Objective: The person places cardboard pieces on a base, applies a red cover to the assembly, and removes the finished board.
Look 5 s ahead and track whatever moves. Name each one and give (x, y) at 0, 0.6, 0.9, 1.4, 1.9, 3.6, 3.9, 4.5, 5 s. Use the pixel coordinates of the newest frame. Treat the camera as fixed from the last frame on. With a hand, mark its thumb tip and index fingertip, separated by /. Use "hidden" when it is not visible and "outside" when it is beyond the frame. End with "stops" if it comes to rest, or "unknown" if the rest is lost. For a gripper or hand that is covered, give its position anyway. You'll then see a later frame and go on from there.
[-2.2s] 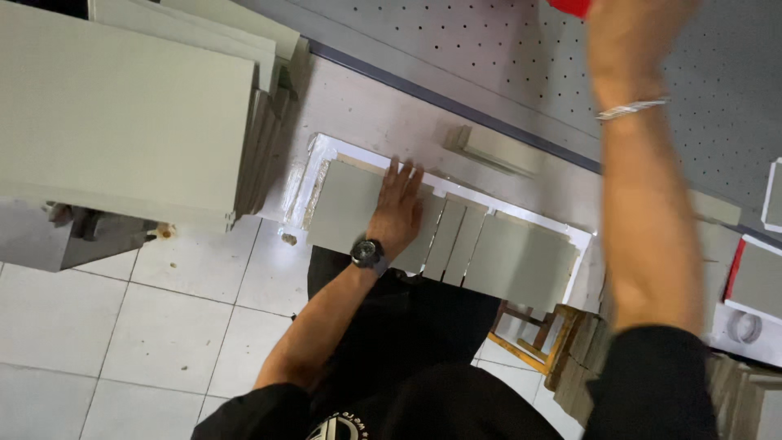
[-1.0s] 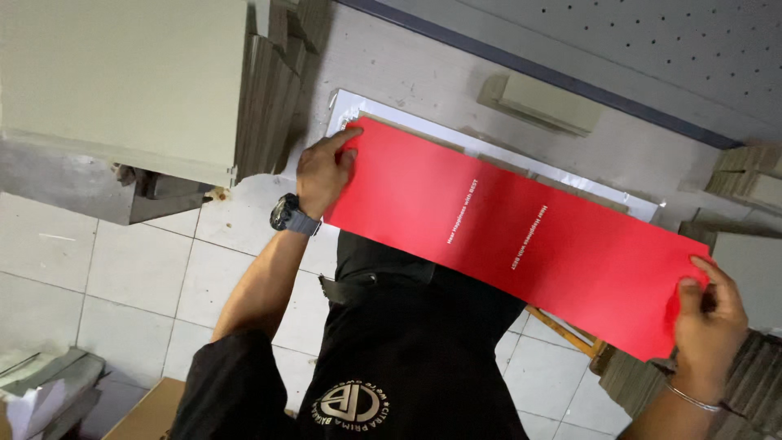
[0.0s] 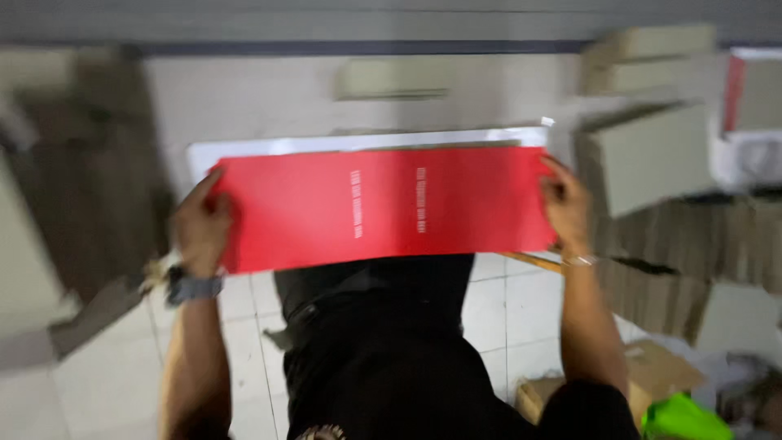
red cover sheet with white back: (389, 205) (385, 200) (386, 199) (384, 197) (382, 199) (406, 121) outside outside outside
large grey cardboard panel: hidden hidden hidden hidden hidden (311, 178) outside outside outside
large grey cardboard panel: hidden hidden hidden hidden hidden (549, 146) outside outside outside
narrow cardboard strip: hidden hidden hidden hidden hidden (417, 153) outside outside outside
narrow cardboard strip: hidden hidden hidden hidden hidden (452, 148) outside outside outside
narrow cardboard strip: hidden hidden hidden hidden hidden hidden hidden (377, 70) (470, 117)
left hand: (224, 201)/(219, 173) (218, 199)/(213, 175) (232, 191)/(213, 175) (248, 188)/(217, 170) (242, 189)/(216, 171) (211, 163)/(196, 144) outside (321, 41)/(319, 13) (389, 85)/(381, 53)
right hand: (544, 180)/(543, 160) (528, 169)/(527, 146) (527, 170)/(525, 147) (294, 203)/(310, 159) (471, 170)/(498, 140) (612, 128)/(622, 111) outside (408, 89)/(405, 55) (464, 153)/(489, 123)

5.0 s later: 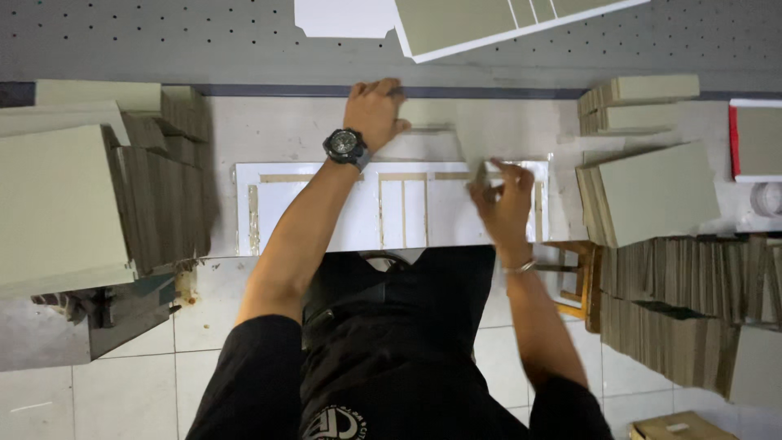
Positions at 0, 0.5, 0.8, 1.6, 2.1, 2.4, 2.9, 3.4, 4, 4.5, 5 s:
red cover sheet with white back: (345, 17) (345, 17) (345, 17) (345, 17) (345, 17) (345, 17) (345, 17) (345, 17) (345, 17) (345, 17) outside
narrow cardboard strip: (422, 112) (389, 203) (394, 228) (394, 213) (397, 227) stops
narrow cardboard strip: (474, 153) (419, 219) (418, 228) (419, 210) (426, 211) stops
large grey cardboard panel: hidden hidden hidden hidden hidden (666, 199) (746, 262) (387, 188) (323, 226) (326, 220) (326, 220)
large grey cardboard panel: hidden (660, 191) (660, 191) (660, 191) (681, 190) (686, 205) (772, 265) (558, 226) (488, 217) stops
left hand: (407, 127)/(402, 101) (398, 229)/(371, 219) (407, 241)/(381, 225) (410, 227)/(403, 185) (543, 212)/(558, 169) (597, 201)/(640, 167) (720, 221)/(735, 180) (421, 246)/(436, 238) (365, 264)/(376, 255) (369, 255)/(381, 243) (359, 253)/(366, 223)
right hand: (470, 185)/(492, 160) (408, 242)/(424, 220) (418, 248)/(421, 227) (417, 225)/(429, 192) (628, 237)/(679, 206) (639, 255)/(656, 230) (752, 301)/(747, 321) (554, 257)/(553, 241) (465, 251)/(447, 237) (500, 134)/(529, 96) (554, 24)/outside

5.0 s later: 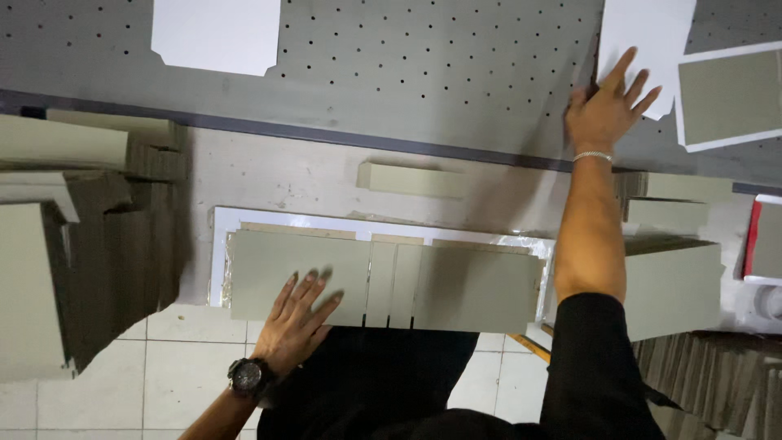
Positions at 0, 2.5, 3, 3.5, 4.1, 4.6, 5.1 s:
red cover sheet with white back: (644, 43) (501, 280) (392, 307) (389, 296) (385, 291) (388, 287) (393, 286)
left hand: (331, 321)/(341, 296) (287, 250)/(260, 232) (235, 255)/(238, 240) (234, 247)/(238, 233) (233, 247)/(237, 236) (240, 247)/(237, 232) (260, 251)/(242, 233)

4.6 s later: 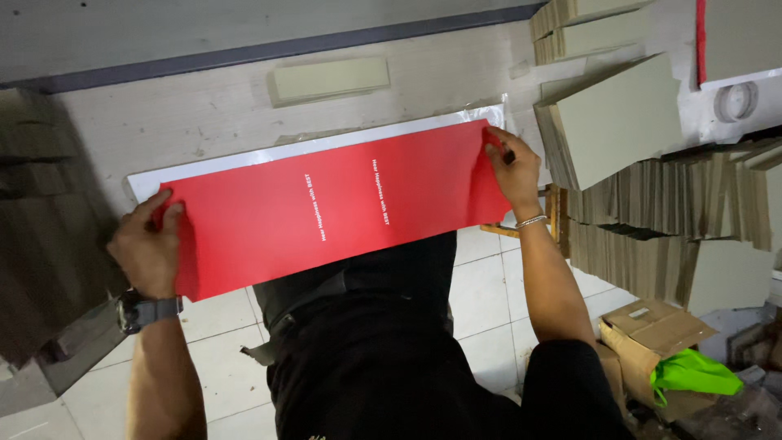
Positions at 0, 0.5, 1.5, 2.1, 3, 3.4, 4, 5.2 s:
red cover sheet with white back: (348, 202) (351, 198) (338, 196) (342, 197) (347, 74) outside outside outside
narrow cardboard strip: hidden hidden hidden hidden (354, 91) outside outside outside
narrow cardboard strip: hidden hidden hidden hidden (363, 103) outside outside outside
large grey cardboard panel: hidden hidden hidden hidden (243, 132) outside outside outside
large grey cardboard panel: hidden hidden hidden hidden (466, 101) outside outside outside
narrow cardboard strip: hidden hidden hidden hidden hidden hidden (320, 78) (333, 209)
narrow cardboard strip: hidden hidden hidden hidden hidden hidden (346, 46) (363, 204)
left hand: (175, 205)/(165, 191) (198, 203)/(170, 190) (190, 200)/(165, 187) (194, 204)/(145, 190) (125, 136)/(129, 99) unknown
right hand: (489, 147)/(488, 128) (292, 211)/(307, 168) (301, 198)/(319, 152) (354, 217)/(384, 160) (551, 72)/(561, 41) outside (376, 75)/(377, 39) (367, 218)/(373, 199)

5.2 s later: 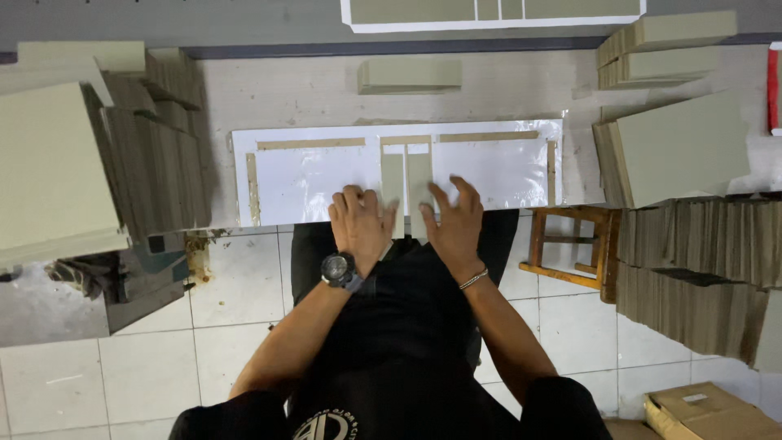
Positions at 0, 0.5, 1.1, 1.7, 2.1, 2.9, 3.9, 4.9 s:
narrow cardboard strip: (419, 193) (421, 181) stops
large grey cardboard panel: hidden hidden hidden hidden (712, 130) (462, 111) (321, 194) (318, 184)
large grey cardboard panel: (682, 149) (682, 149) (682, 149) (688, 149) outside (609, 221) (472, 178) (479, 169)
left hand: (397, 205)/(377, 199) (408, 200)/(398, 155) (499, 186)/(504, 133) (599, 127)/(636, 103) (676, 195)/(692, 134) (429, 143)/(464, 136) (303, 236)/(326, 223) (302, 228)/(323, 212)
right hand: (423, 201)/(431, 185) (418, 184)/(420, 156) (558, 175)/(607, 148) (687, 200)/(690, 175) outside (629, 249)/(658, 243) (470, 228)/(452, 195) (362, 193)/(365, 157)

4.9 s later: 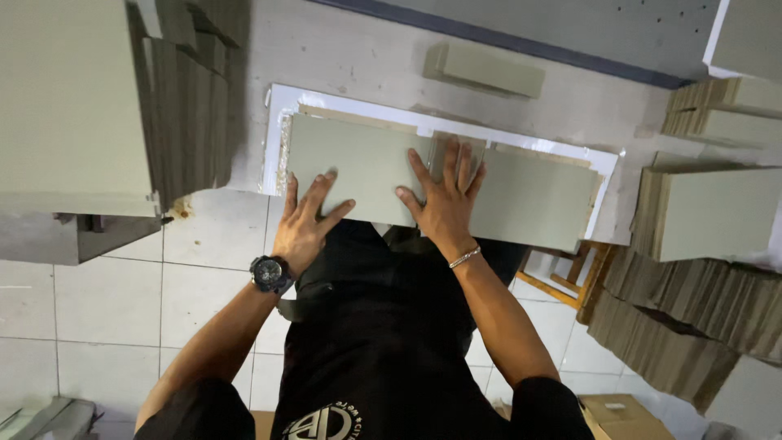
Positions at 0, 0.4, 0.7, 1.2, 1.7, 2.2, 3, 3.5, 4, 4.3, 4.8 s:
red cover sheet with white back: hidden hidden hidden hidden hidden outside outside (680, 166) (474, 234) (430, 218) (444, 199)
left hand: (326, 214)/(353, 203) (347, 226)/(362, 196) (383, 225)/(410, 187) (370, 223)/(404, 192) (389, 234)/(400, 179) (375, 201)/(367, 156) (375, 179)/(362, 141) (449, 115)/(408, 86) (316, 148)/(291, 142) (298, 133)/(274, 123) (296, 130)/(278, 123)
right hand: (398, 191)/(411, 153) (452, 170)/(468, 134) (441, 196)/(458, 162) (425, 200)/(438, 165) (463, 102)/(512, 49) outside outside unknown

